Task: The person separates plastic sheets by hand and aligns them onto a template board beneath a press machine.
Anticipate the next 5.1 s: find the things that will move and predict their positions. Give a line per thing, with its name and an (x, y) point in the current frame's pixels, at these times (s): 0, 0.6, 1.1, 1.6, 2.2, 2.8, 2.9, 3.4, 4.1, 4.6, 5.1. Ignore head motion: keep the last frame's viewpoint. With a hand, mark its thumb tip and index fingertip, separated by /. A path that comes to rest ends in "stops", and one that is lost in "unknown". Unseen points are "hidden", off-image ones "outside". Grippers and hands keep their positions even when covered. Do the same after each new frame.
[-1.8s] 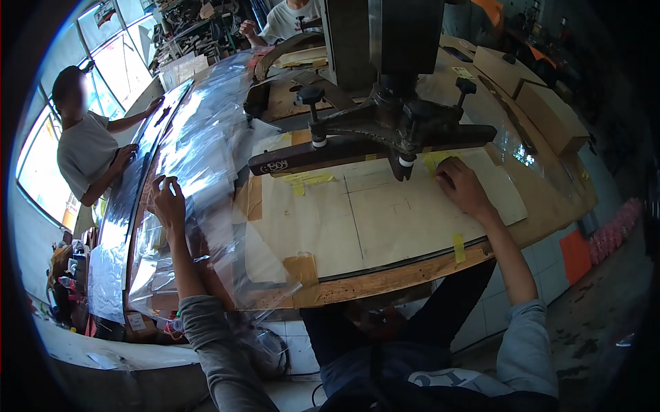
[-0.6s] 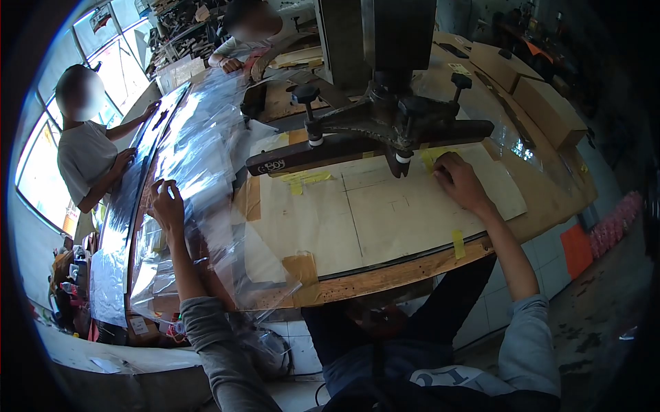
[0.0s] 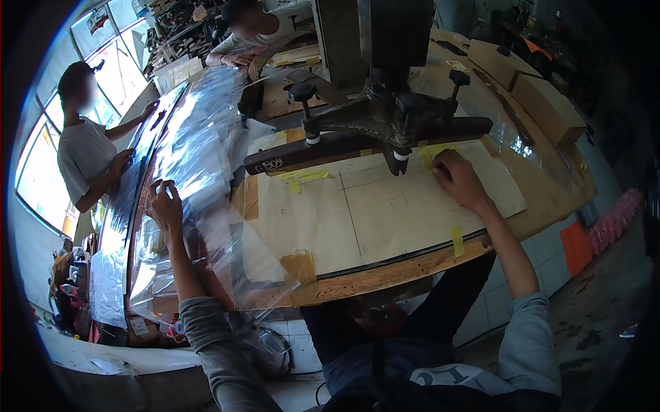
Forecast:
right hand: (437, 171)/(437, 165) (437, 170)/(437, 164) (437, 168)/(438, 164) (439, 167)/(440, 161) (440, 166)/(440, 161) (429, 175)/(422, 153) (429, 175)/(422, 153) (428, 175)/(421, 154) (422, 178)/(421, 153) stops

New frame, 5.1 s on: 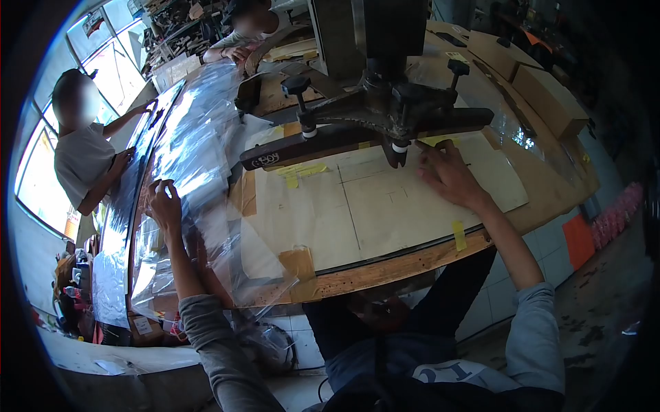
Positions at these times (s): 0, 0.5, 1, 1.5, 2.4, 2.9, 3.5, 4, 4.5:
right hand: (419, 173)/(419, 143) (417, 174)/(418, 144) (412, 176)/(417, 143) (381, 197)/(384, 166) (366, 209)/(372, 188) (365, 233)/(377, 223) (364, 207)/(367, 187) (355, 195)/(363, 170) (352, 194)/(358, 171)

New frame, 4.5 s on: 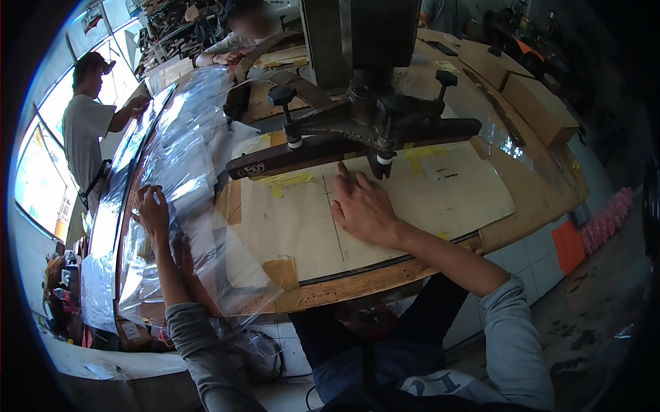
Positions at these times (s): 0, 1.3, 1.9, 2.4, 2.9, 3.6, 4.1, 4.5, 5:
right hand: (337, 204)/(343, 181) (336, 204)/(349, 178) (325, 207)/(343, 203) (343, 192)/(361, 234) (320, 252)/(341, 249) stops

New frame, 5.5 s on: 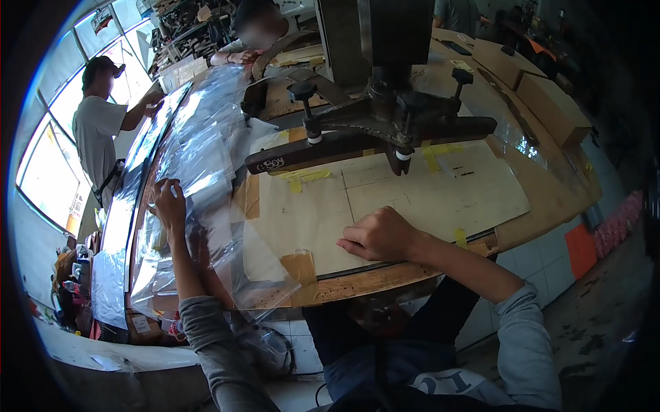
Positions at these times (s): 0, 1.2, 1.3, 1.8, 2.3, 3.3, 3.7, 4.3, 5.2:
long clear plastic sheet: (520, 140) (520, 140) (520, 140) (520, 140) (520, 143) (504, 173) (488, 206) (457, 217) (447, 221)
left hand: (175, 183)/(176, 182) (182, 187)/(181, 186) (181, 187)/(181, 187) (192, 251)/(181, 230) (232, 268)/(213, 243) (413, 284)/(402, 233) (413, 282)/(402, 233) unknown
right hand: (341, 243)/(362, 243) (386, 215)/(399, 215) (414, 190)/(424, 192) (510, 173)/(511, 158) (527, 152)/(532, 150) (505, 202)/(518, 177) (464, 248)/(491, 227) (437, 197)/(432, 175) (448, 192)/(441, 167)

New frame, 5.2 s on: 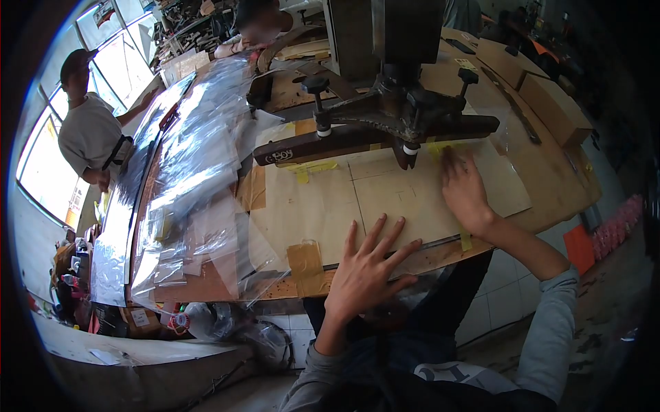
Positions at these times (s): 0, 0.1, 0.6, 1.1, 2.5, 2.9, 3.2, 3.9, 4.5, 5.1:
long clear plastic sheet: (456, 211) (456, 211) (457, 210) (457, 207) (469, 205) (503, 227) (456, 295) (437, 283) (447, 269) (442, 266)
right hand: (452, 186)/(445, 162) (454, 187)/(449, 164) (456, 184)/(450, 159) (449, 186)/(459, 160) (524, 134)/(524, 132) (517, 227)/(524, 184) (449, 276)/(461, 231) (413, 267)/(415, 242) (429, 253)/(433, 235) (422, 271)/(426, 261)

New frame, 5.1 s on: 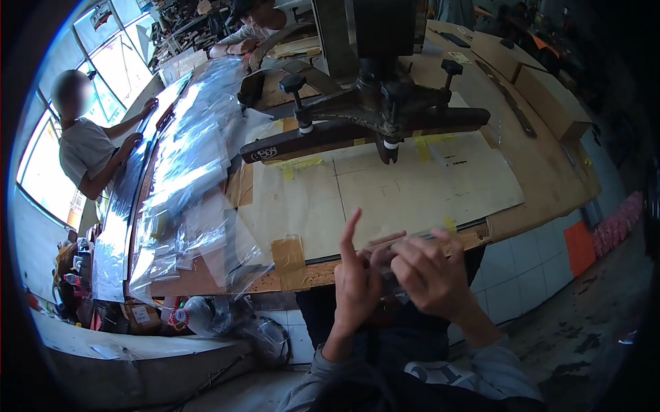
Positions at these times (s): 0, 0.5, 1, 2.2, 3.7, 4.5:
long clear plastic sheet: (398, 263) (408, 266) (414, 271) (423, 285) (421, 260) (420, 257)
left hand: (385, 251)/(368, 216) (380, 246)/(382, 244) (411, 354)/(418, 352) (431, 355)/(429, 355) (422, 341)/(425, 337) (421, 332)/(427, 327)
right hand: (399, 267)/(403, 257) (429, 258)/(427, 246) (413, 182)/(405, 175) (368, 193)/(385, 159) (375, 188)/(396, 155) (378, 188)/(397, 154)

